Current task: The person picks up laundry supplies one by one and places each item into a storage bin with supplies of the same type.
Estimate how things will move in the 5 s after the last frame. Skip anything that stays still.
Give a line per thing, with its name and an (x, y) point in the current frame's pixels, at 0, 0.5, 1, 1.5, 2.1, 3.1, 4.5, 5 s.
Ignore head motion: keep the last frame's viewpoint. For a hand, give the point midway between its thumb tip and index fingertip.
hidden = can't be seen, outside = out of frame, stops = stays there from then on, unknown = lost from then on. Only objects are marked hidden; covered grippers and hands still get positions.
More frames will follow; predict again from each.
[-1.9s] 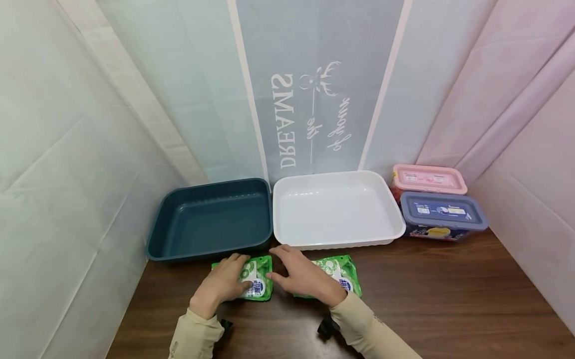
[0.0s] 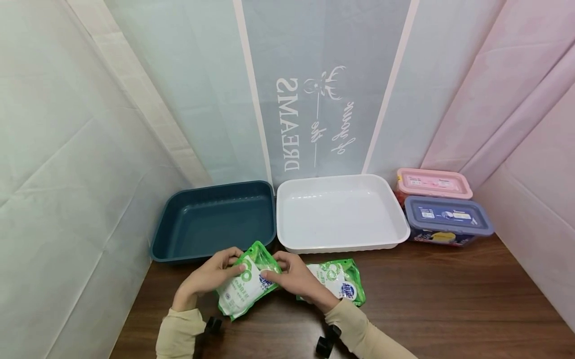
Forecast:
green and white detergent pouch: (248, 280) (251, 267) (256, 255) (253, 247) (243, 232) (238, 212) (238, 215) (239, 220)
left hand: (250, 267) (248, 254) (247, 245) (244, 244) (233, 232) (229, 214) (230, 217) (232, 223)
right hand: (265, 274) (261, 271) (268, 260) (267, 250) (260, 235) (252, 217) (251, 219) (253, 223)

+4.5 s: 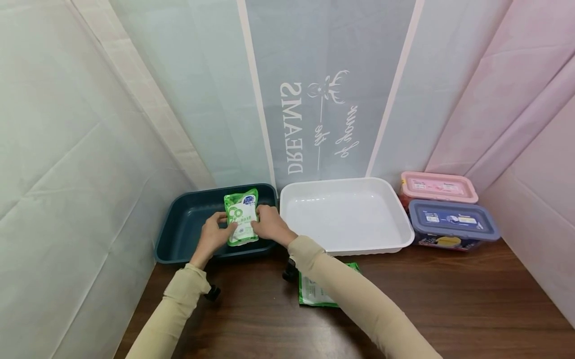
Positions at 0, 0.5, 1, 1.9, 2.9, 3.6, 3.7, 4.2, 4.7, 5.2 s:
green and white detergent pouch: (242, 217) (242, 223) (244, 224) (247, 228) stops
left hand: (234, 220) (236, 225) (238, 227) (240, 229) (238, 225) (271, 242) (275, 246) (288, 266) (301, 280) (304, 285)
right hand: (255, 221) (256, 226) (256, 228) (257, 228) (254, 231) (291, 265) (298, 269) (317, 285) (315, 298) (312, 295)

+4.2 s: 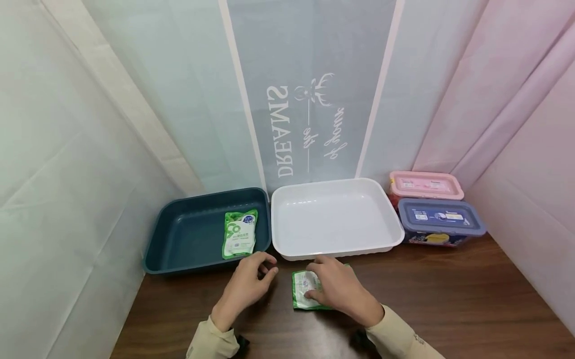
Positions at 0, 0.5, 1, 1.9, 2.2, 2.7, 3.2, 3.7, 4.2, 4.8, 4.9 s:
green and white detergent pouch: (324, 288) (320, 288) (313, 291) (310, 296) (308, 302) (306, 299) (302, 287) (293, 265) (300, 255) (292, 246) (290, 244)
left hand: (280, 270) (294, 283) (297, 289) (292, 293) (294, 300) (293, 301) (287, 287) (280, 270) (288, 263) (284, 260) (281, 258)
right hand: (310, 288) (308, 301) (305, 298) (332, 282) (333, 280) (328, 274) (322, 262) (317, 252) (310, 250) (299, 253) (298, 250)

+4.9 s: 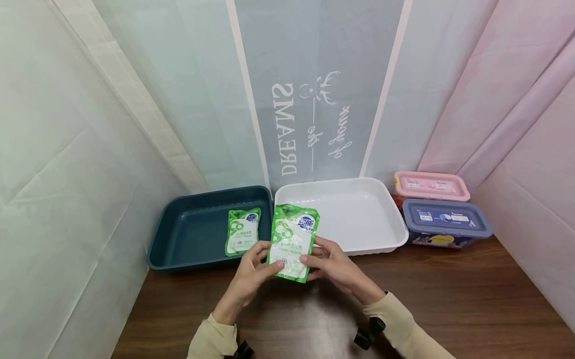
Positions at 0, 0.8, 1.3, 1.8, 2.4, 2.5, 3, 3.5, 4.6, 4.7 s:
green and white detergent pouch: (293, 242) (250, 212) (223, 208) (211, 209) (203, 220) (204, 221) (203, 229) (206, 233) (206, 238) (206, 238)
left hand: (284, 256) (241, 228) (214, 225) (202, 226) (194, 238) (194, 238) (193, 245) stops
right hand: (301, 249) (263, 217) (237, 213) (225, 223) (218, 233) (218, 233) (221, 246) (224, 249) (218, 239) (218, 234)

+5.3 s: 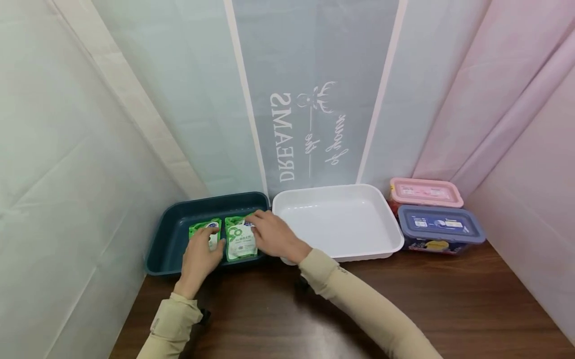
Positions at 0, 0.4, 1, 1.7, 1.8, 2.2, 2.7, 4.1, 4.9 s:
blue laundry pod box: (440, 229) (440, 229) (440, 229) (439, 229) (439, 230) (441, 233) (446, 243) (441, 274) (423, 278)
left hand: (224, 236) (253, 233) (275, 242) (324, 240) (335, 244) (372, 258) (399, 273) (421, 305) (401, 309)
right hand: (251, 225) (306, 214) (414, 213) (444, 222) (444, 222) (447, 225) (451, 235) (468, 268) (475, 275)

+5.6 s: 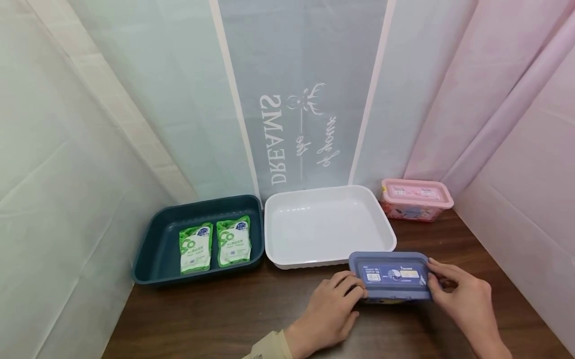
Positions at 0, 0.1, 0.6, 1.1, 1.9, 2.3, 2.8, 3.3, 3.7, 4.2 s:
blue laundry pod box: (390, 277) (386, 277) (371, 276) (359, 276) (349, 276) (344, 277) (340, 261) (334, 236) (325, 216) (319, 196)
left hand: (367, 308) (363, 308) (351, 306) (334, 278) (319, 277) (313, 273) (308, 259) (298, 233) (286, 216) (284, 199)
right hand: (438, 273) (432, 272) (415, 271) (400, 270) (389, 267) (385, 265) (386, 250) (381, 226) (372, 206) (362, 188)

